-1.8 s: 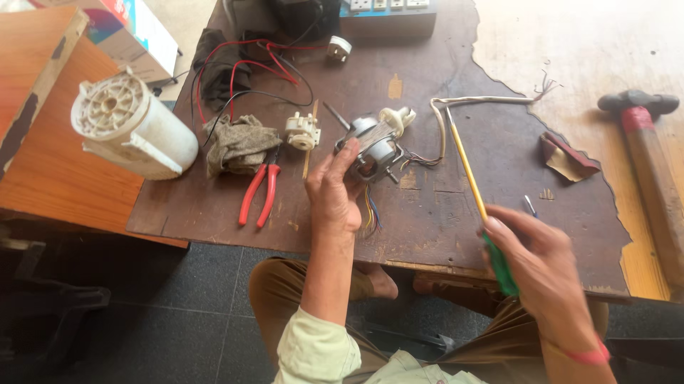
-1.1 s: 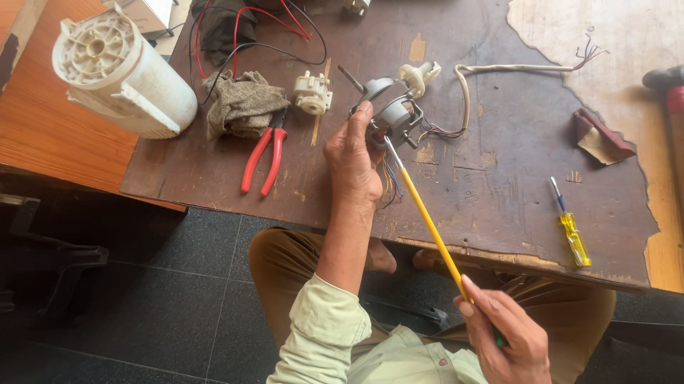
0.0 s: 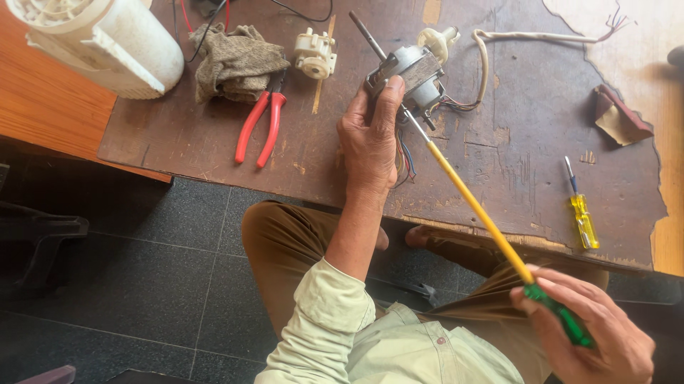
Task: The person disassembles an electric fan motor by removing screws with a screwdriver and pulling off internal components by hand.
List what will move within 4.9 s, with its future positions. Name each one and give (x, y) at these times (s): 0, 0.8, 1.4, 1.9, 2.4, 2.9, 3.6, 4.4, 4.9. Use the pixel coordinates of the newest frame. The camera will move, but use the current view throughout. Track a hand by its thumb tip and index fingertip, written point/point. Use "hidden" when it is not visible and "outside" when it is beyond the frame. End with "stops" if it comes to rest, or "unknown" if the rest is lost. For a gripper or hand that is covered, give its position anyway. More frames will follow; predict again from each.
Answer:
silver fan motor with white plastic bracket: (409, 80) (408, 82) (412, 89) (398, 89) (399, 100) (397, 100) (396, 98) (389, 99) (382, 100)
long screwdriver with yellow shaft and green handle: (489, 225) (480, 229) (452, 241) (469, 235) (483, 243) (476, 238) (485, 241) (490, 214) (504, 208)
left hand: (393, 85)/(397, 74) (395, 89)/(398, 73) (377, 95)/(388, 80) (367, 102)/(384, 82) (373, 110)/(384, 89) (365, 111)/(380, 91) (368, 110)/(379, 91) (371, 113)/(369, 91) (372, 116)/(356, 90)
right hand: (531, 298)/(538, 274) (509, 300)/(527, 283) (490, 320)/(501, 297) (525, 304)/(533, 285) (541, 301)/(554, 282) (534, 294)/(523, 282) (556, 273)/(539, 280) (551, 274)/(557, 254) (569, 270)/(580, 271)

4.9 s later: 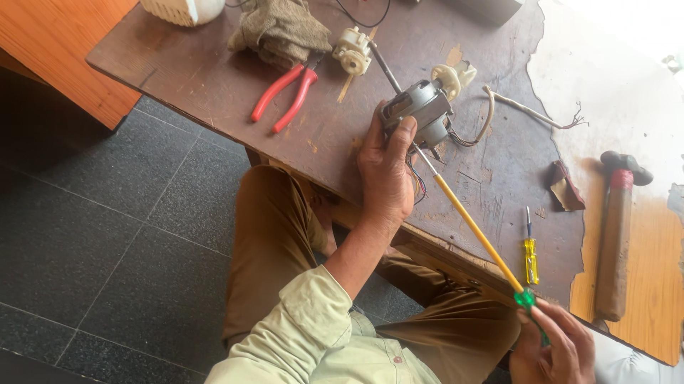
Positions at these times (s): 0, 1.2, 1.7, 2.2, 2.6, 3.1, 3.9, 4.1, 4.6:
silver fan motor with white plastic bracket: (419, 113) (432, 111) stops
long screwdriver with yellow shaft and green handle: (483, 240) (471, 250) (465, 258) (484, 260) (458, 261) (485, 253) (481, 252) (488, 252) (476, 259)
left hand: (409, 124)/(396, 97) (414, 117)/(413, 99) (416, 118)/(420, 102) (420, 117)/(419, 98) (418, 119)/(419, 104) (416, 119)/(413, 102) (414, 128)/(406, 107) (418, 124)/(403, 100) (421, 125)/(410, 99)
right hand: (525, 304)/(537, 305) (522, 319)/(524, 311) (522, 329)/(507, 316) (522, 330)/(535, 309) (510, 319)/(497, 310) (524, 317)/(541, 301) (539, 311)/(523, 308) (519, 318)/(542, 300) (523, 316)/(505, 312)

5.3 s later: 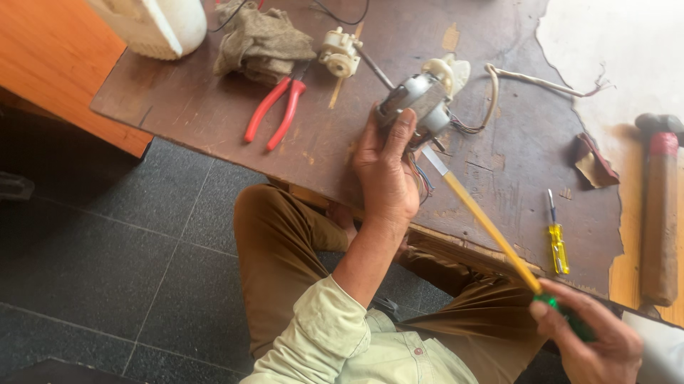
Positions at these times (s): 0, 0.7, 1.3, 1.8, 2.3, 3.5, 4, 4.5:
silver fan motor with white plastic bracket: (419, 107) (438, 113) (451, 123) (454, 114) (457, 99) (451, 93) (463, 103) (455, 110)
long screwdriver with yellow shaft and green handle: (500, 242) (509, 139) (519, 156) (552, 194) (471, 232) (489, 228) (532, 211) hidden
left hand: (408, 116)/(400, 100) (430, 108)/(406, 103) (465, 135)/(408, 117) (447, 158)/(427, 87) (454, 137)/(440, 77) (436, 124)/(440, 76) (438, 154)/(467, 93) (426, 155)/(487, 80)
right hand: (536, 305)/(543, 279) (517, 199)/(529, 178) (526, 215)/(543, 193) (557, 291)/(554, 257) (499, 323)/(508, 295) (518, 299)/(535, 275) (604, 289)/(612, 281) unknown

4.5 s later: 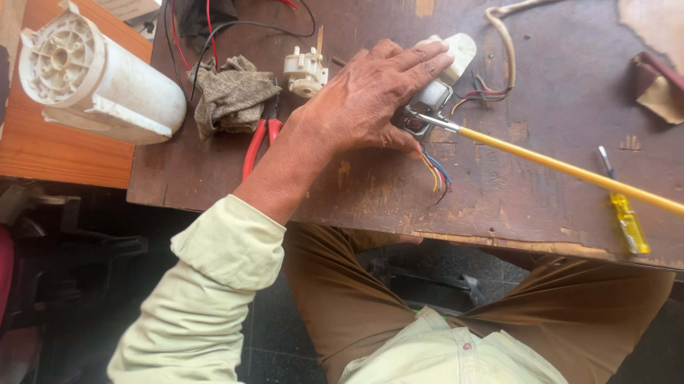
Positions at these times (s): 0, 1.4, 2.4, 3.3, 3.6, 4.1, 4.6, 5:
silver fan motor with white plastic bracket: (425, 97) (429, 86) (424, 102) (404, 97) (413, 91) (415, 86) (421, 81) (419, 77)
long screwdriver with yellow shaft and green handle: hidden (610, 163) hidden (621, 202) (618, 192) (579, 204) (567, 187) (618, 145)
left hand: (410, 157)/(453, 50) (421, 155)/(435, 53) (414, 164)/(435, 60) (414, 157)/(407, 62) (414, 153)/(410, 60) (420, 150)/(415, 51) (426, 150)/(417, 46) (404, 116)/(423, 103)

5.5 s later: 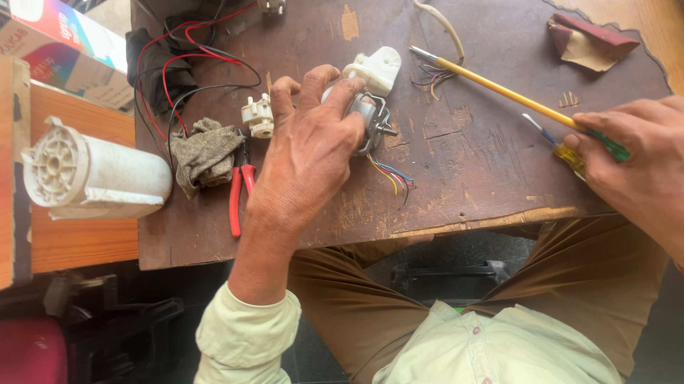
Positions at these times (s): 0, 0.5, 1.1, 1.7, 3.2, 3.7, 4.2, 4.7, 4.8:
silver fan motor with white plastic bracket: (361, 110) (369, 117) (353, 116) (351, 110) (356, 115) (358, 112) (358, 113) (349, 114) (347, 117)
long screwdriver with yellow shaft and green handle: (520, 100) (517, 106) (551, 109) (486, 223) (487, 222) (489, 222) (534, 209) (538, 197) (548, 192)
left hand: (341, 132)/(351, 129) (358, 146)/(356, 121) (375, 150)/(320, 103) (360, 147)/(322, 109) (360, 153)/(330, 119) (362, 151)/(330, 117) (365, 152)/(333, 116) (363, 152)/(335, 118) (363, 150)/(343, 125)
right hand: (577, 135)/(587, 123) (574, 130)/(574, 120) (628, 152)/(628, 140) (568, 317)/(563, 283) (570, 308)/(565, 274) (573, 308)/(569, 272) (603, 282)/(621, 243) (636, 294)/(623, 258) (641, 292)/(638, 251)

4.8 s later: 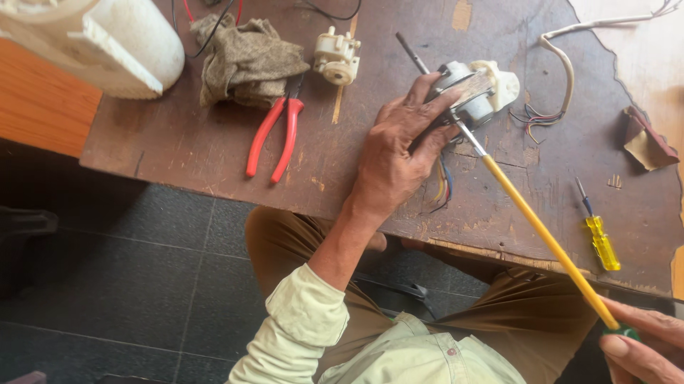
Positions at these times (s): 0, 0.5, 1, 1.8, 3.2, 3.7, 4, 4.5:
silver fan motor with white plastic bracket: (464, 94) (462, 91) (471, 91) (478, 92) stops
long screwdriver with yellow shaft and green handle: (545, 235) (555, 235) (537, 242) (541, 230) (544, 243) (551, 249) (536, 255) (488, 271)
left hand: (457, 134)/(459, 99) (457, 137)/(443, 79) (462, 138)/(445, 81) (468, 133)/(450, 80) (466, 135)/(452, 79) (469, 129)/(452, 77) (463, 124)/(455, 74) (477, 129)/(503, 58)
right hand: (599, 337)/(601, 304) (604, 314)/(595, 294) (589, 315)/(585, 282) (572, 292)/(586, 262) (544, 260)/(544, 239) (535, 260)/(536, 237) (546, 281)/(531, 260) (507, 312)/(493, 280)

